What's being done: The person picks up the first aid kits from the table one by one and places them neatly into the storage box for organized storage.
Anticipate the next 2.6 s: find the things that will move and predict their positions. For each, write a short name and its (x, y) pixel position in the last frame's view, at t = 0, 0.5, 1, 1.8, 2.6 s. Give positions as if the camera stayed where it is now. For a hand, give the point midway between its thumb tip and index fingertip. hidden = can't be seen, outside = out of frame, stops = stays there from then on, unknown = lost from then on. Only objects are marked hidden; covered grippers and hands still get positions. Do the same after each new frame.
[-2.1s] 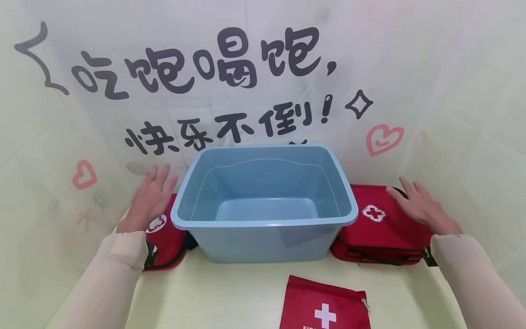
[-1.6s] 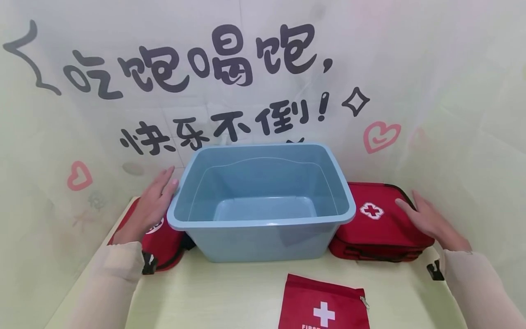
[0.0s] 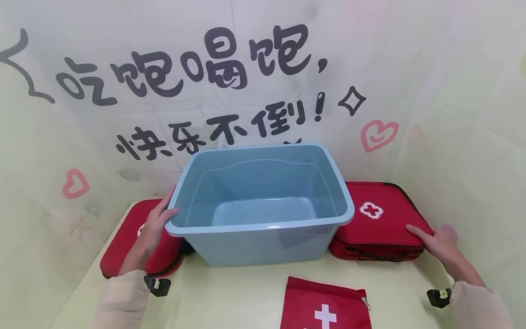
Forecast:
right hand: (412, 231) (407, 227) (407, 228) (407, 221) (410, 226)

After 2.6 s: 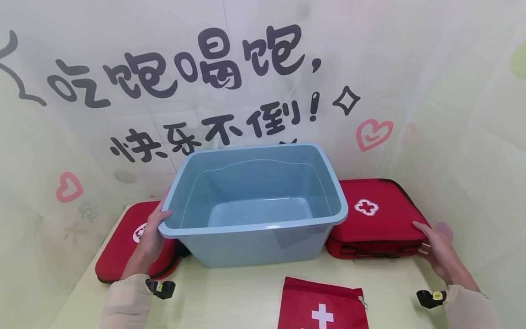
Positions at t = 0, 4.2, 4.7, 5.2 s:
red fabric first aid bag with black trim: (372, 217) (395, 146) (382, 144) (368, 142)
right hand: (405, 225) (441, 160) unknown

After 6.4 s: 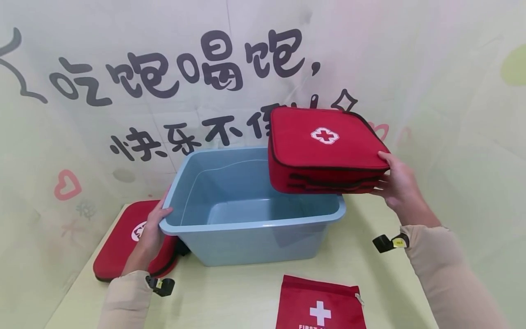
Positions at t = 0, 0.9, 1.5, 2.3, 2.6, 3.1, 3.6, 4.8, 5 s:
red fabric first aid bag with black trim: (325, 149) (298, 155) (283, 159) (268, 171) (267, 175) (265, 175) (266, 175) (267, 198) (274, 208)
right hand: (368, 153) (343, 152) (329, 153) (316, 160) (314, 165) (314, 168) (313, 169) (318, 166) (333, 154)

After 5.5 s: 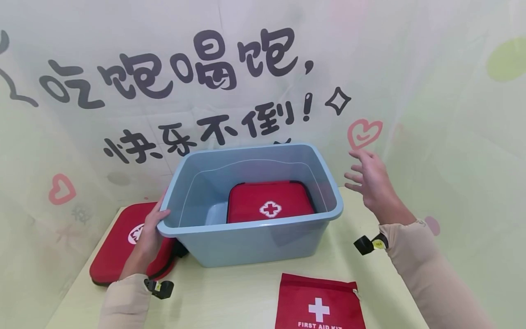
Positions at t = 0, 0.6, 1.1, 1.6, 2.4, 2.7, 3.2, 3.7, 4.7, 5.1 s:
right hand: (347, 151) (345, 171) (346, 191) (344, 216) (346, 245) (348, 255) (343, 261) (335, 268) (327, 285) (328, 290)

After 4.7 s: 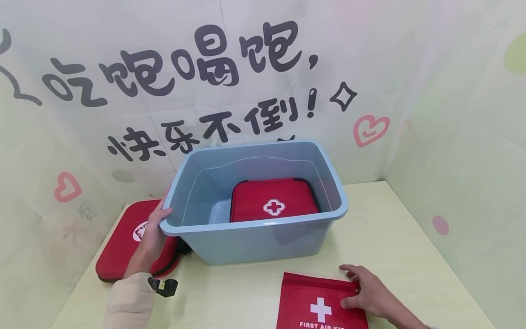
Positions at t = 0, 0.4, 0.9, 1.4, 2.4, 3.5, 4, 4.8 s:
flat red first aid zipper pouch: (321, 309) (321, 309) (324, 306) (323, 302) (333, 273) (317, 207) (295, 195) (264, 187)
right hand: (331, 285) (331, 290) (333, 285) (334, 279) (347, 247) (335, 188) (315, 177) (283, 168)

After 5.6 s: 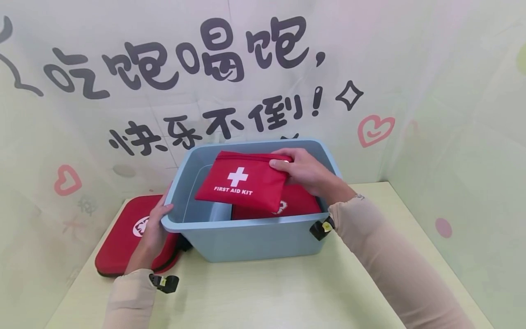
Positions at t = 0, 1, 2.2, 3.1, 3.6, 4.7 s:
flat red first aid zipper pouch: (242, 180) (230, 185) (227, 206) stops
left hand: (170, 191) (169, 191) (169, 190) (169, 191) (169, 191) (124, 211)
right hand: (261, 162) (244, 171) (275, 157) (324, 145) (334, 157) (329, 182)

